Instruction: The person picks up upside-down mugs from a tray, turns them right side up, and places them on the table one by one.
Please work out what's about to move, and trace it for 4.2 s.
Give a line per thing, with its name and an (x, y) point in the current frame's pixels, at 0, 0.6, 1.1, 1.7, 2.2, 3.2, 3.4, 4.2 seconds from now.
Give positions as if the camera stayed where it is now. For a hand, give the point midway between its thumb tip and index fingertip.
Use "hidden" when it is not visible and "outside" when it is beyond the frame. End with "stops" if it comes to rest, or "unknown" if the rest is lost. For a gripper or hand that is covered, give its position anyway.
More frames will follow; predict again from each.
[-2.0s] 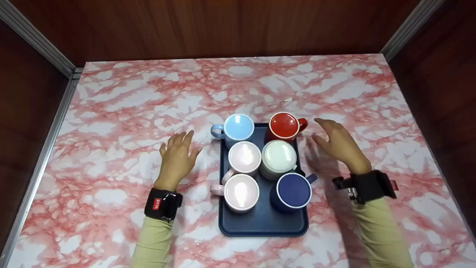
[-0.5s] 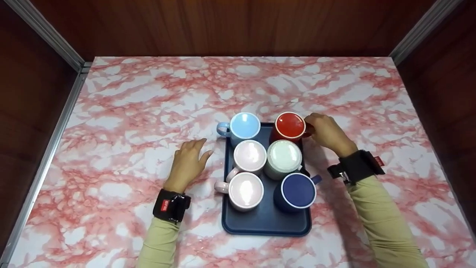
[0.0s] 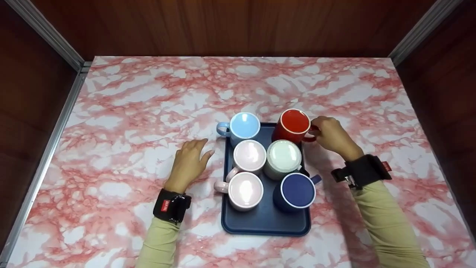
red mug: (292, 127) (302, 120) (303, 109) (292, 109) (283, 108) (274, 104) (271, 106) (253, 108)
left hand: (214, 143) (216, 143) (222, 140) (248, 141) (272, 141) (271, 128) (270, 129) (252, 129)
right hand: (315, 130) (325, 126) (323, 121) (312, 126) (298, 128) (286, 125) (284, 127) (298, 121)

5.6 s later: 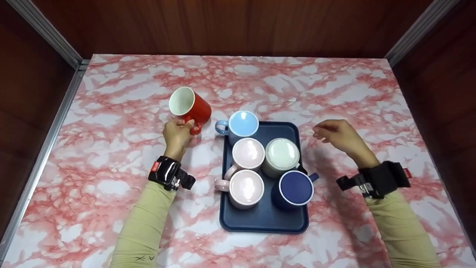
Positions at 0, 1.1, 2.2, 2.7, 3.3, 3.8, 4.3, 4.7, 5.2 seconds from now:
left hand: (196, 120) (203, 121) (218, 123) (228, 123) (229, 127) (230, 130) (230, 132) stops
right hand: (318, 127) (313, 132) stops

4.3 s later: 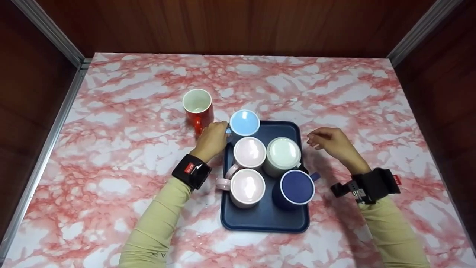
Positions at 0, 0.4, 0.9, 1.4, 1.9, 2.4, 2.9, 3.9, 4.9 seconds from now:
light blue mug: (244, 124) (243, 124) (241, 123) (238, 121) (236, 115) (241, 111) (254, 114) (272, 110) (280, 105)
left hand: (232, 131) (231, 133) (229, 132) (225, 129) (222, 122) (227, 119) (240, 121) (257, 125) (268, 125)
right hand: (312, 134) (313, 133) (315, 132) (314, 131) (311, 132) (305, 135) (295, 137) (278, 141) (282, 132)

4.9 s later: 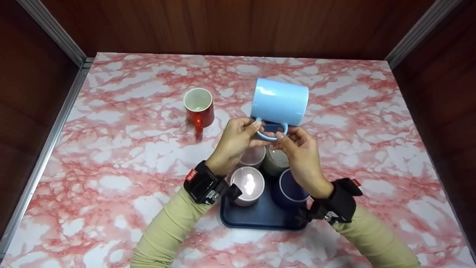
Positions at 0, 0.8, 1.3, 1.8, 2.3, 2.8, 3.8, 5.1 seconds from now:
light blue mug: (280, 103) (275, 103) (270, 101) (261, 97) (255, 95) (243, 92) (231, 94) (229, 97)
left hand: (267, 122) (268, 127) (264, 130) (257, 126) (233, 127) (224, 134) (217, 139) (215, 142)
right hand: (281, 130) (283, 130) (282, 129) (276, 122) (269, 113) (258, 101) (245, 93) (239, 103)

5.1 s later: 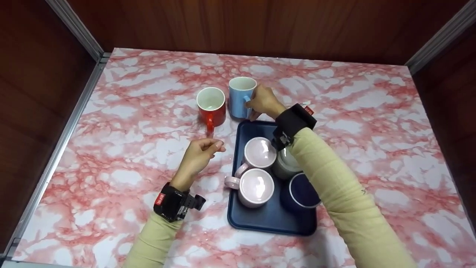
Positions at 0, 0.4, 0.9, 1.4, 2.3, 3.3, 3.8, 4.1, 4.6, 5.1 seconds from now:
left hand: (226, 142) (226, 142) (227, 143) (228, 144) (226, 145) (229, 141) (243, 136) (255, 138) (271, 148) (269, 149)
right hand: (252, 104) (248, 107) (247, 107) (243, 109) (238, 109) (261, 97) (287, 111) (303, 127) (317, 158) (318, 172)

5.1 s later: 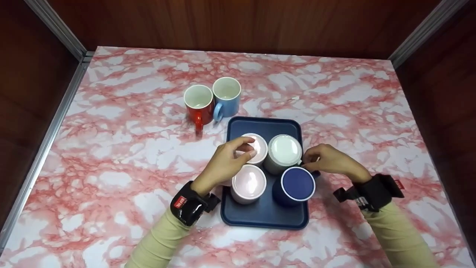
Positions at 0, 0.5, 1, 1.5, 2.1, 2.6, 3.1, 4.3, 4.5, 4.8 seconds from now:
white ribbed mug with black handle: (283, 153) (283, 153) (283, 151) (283, 149) (288, 138) (293, 122) (291, 117) (280, 110) (280, 105) (270, 91)
left hand: (259, 145) (251, 146) (250, 146) (251, 146) (255, 146) (268, 149) (286, 151) (275, 132) (273, 127) (265, 113)
right hand: (308, 165) (305, 162) (303, 153) (307, 155) (308, 147) (311, 138) (306, 137) (291, 135) (292, 132) (297, 132)

